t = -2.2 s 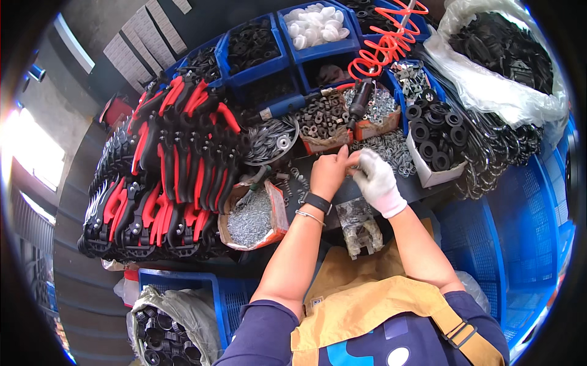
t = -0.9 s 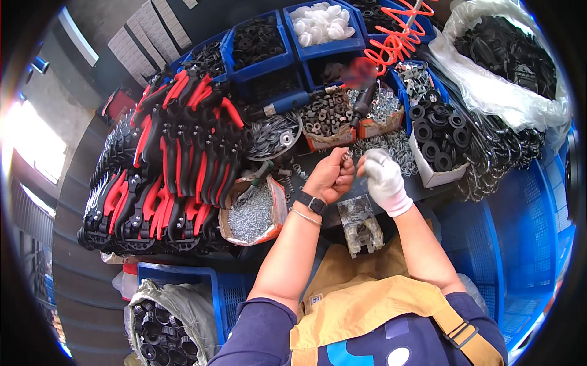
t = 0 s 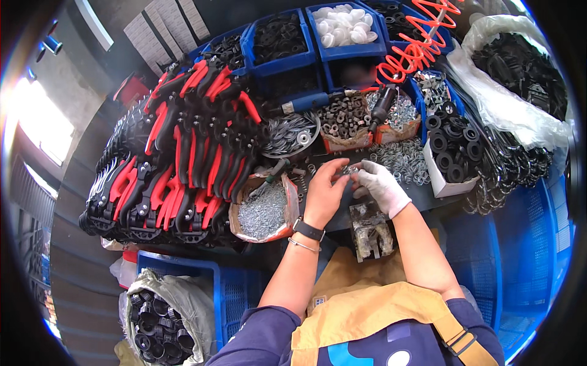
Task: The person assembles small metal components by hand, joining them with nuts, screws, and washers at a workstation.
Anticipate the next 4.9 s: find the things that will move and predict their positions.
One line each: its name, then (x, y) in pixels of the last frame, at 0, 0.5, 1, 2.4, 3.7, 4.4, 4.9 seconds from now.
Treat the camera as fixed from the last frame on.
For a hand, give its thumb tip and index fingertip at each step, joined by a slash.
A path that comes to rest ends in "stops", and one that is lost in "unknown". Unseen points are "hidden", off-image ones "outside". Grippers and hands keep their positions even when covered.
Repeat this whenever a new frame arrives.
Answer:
tangled silver springs: (349, 170) hidden hidden hidden (379, 164) (377, 168) hidden
left hand: (344, 178)/(345, 162) (331, 160)/(330, 172) (344, 159)/(338, 174) (364, 171)/(367, 161) (367, 172)/(369, 160) (373, 174)/(375, 165) (367, 167)/(367, 166)
right hand: (352, 176)/(350, 171) (344, 183)/(344, 172) (358, 174)/(359, 165) (372, 160)/(369, 159) (376, 166)/(377, 155) (375, 165)/(375, 160) (377, 166)/(375, 168)

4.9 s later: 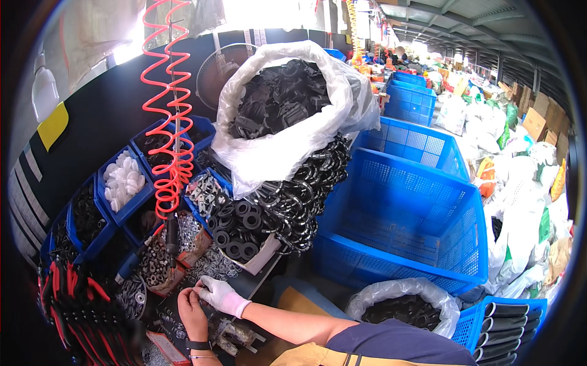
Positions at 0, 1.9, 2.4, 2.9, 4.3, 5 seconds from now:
left hand: (191, 293)/(193, 292) (205, 308)/(202, 304) (205, 306)/(206, 303) (208, 305)/(210, 302) (201, 299)/(206, 302) (198, 279)/(202, 282)
right hand: (195, 289)/(198, 289) (206, 295)/(206, 295) (208, 300)/(208, 298) (217, 303)/(211, 299) (206, 301)/(196, 299) (201, 275)/(196, 270)

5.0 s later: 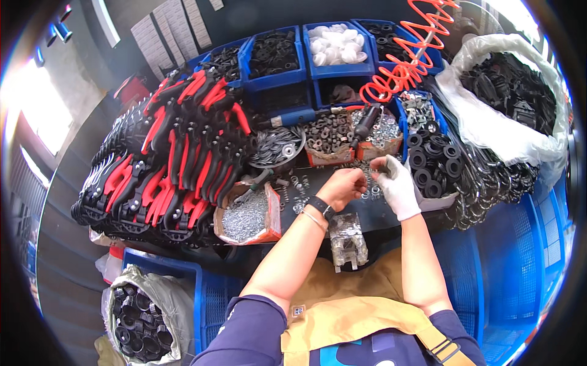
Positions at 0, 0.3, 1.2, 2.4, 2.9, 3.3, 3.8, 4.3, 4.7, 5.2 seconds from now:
small silver coil springs: hidden hidden hidden hidden (338, 182) (346, 183) (332, 193) hidden hidden hidden
left hand: (363, 174)/(364, 180) (366, 169)/(371, 174) (313, 175)/(310, 173) (329, 175)/(316, 172) (339, 188)/(339, 175) (347, 189)/(343, 179) (325, 181)/(327, 192) (323, 184)/(324, 188) (320, 186)/(323, 197) (323, 182)/(325, 184)
right hand: (374, 174)/(373, 167) (385, 179)/(374, 169) (375, 179)/(369, 171) (368, 172)/(362, 161) (344, 179)/(342, 173) (354, 179)/(353, 175) (336, 193)/(338, 188) (331, 195)/(335, 190) (331, 203)/(331, 193) (334, 190)/(335, 183)

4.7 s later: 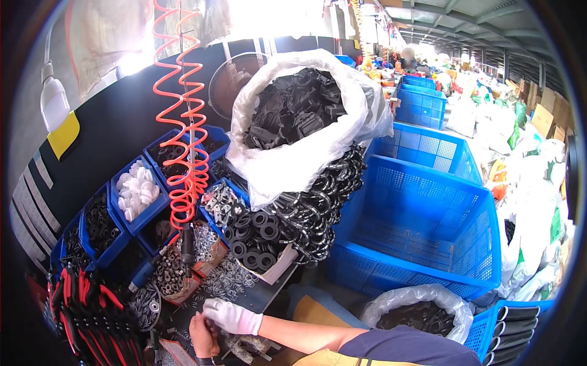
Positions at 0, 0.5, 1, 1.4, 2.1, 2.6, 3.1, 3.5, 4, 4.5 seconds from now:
left hand: (198, 313)/(208, 319) (197, 310)/(201, 310) (209, 311)/(203, 303) (193, 305)/(206, 311) (214, 303)/(209, 296) (194, 300)/(198, 303) (207, 301)/(204, 292) (202, 302)/(204, 299) (215, 305)/(209, 295) (206, 305)/(208, 307)
right hand: (212, 323)/(204, 317) (204, 313)/(202, 307) (206, 302)/(205, 302) (214, 329)/(212, 326) (210, 298)/(211, 297) (212, 315)/(207, 309) (207, 294)/(207, 290) (209, 298)/(213, 298) stops

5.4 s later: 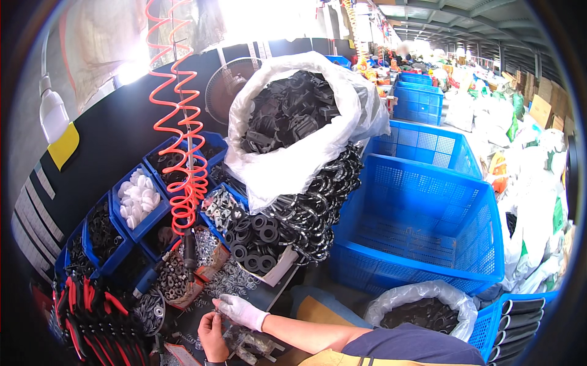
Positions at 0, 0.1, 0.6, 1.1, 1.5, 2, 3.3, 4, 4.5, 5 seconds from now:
small silver coil springs: hidden hidden hidden hidden hidden hidden (224, 309) (224, 313) (225, 316) (208, 302)
left hand: (216, 315)/(219, 316) (217, 315)/(221, 316) (205, 316)/(211, 317) (206, 316)/(209, 317) (209, 319)/(211, 320) (209, 320)/(215, 320) (229, 315)/(217, 305) (221, 315)/(219, 312) (220, 311)/(224, 317) (203, 296)/(209, 302)
right hand: (212, 300)/(219, 309) (213, 300)/(221, 310) (212, 313)/(214, 309) (217, 319)/(212, 314) (211, 315)/(213, 317) (224, 327)/(216, 319) (222, 300)/(225, 304) (222, 304)/(226, 309) (226, 315)/(225, 310) (223, 301)/(214, 305)

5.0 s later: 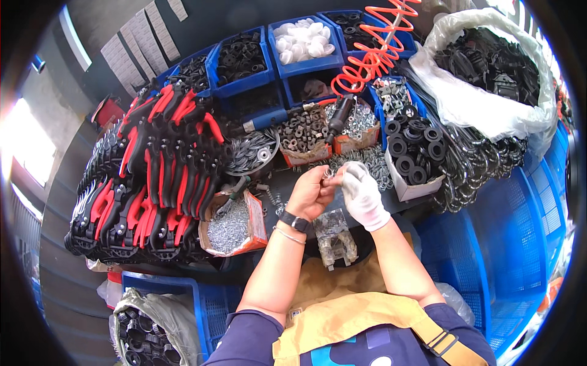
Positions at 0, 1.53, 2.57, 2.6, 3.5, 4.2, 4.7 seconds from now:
clump of silver springs: (280, 210) hidden (317, 190) (318, 192) (329, 202) hidden hidden
left hand: (324, 166)/(326, 176) (286, 220)/(274, 194) (318, 197)/(312, 179) (320, 198)/(315, 181) (324, 204)/(323, 196) (310, 204)/(308, 200) (301, 205)/(306, 220)
right hand: (345, 183)/(337, 182) (327, 192)/(320, 178) (326, 189)/(322, 184) (326, 189)/(323, 184) (332, 190)/(331, 194) (312, 197)/(311, 200) (309, 218)/(309, 206)

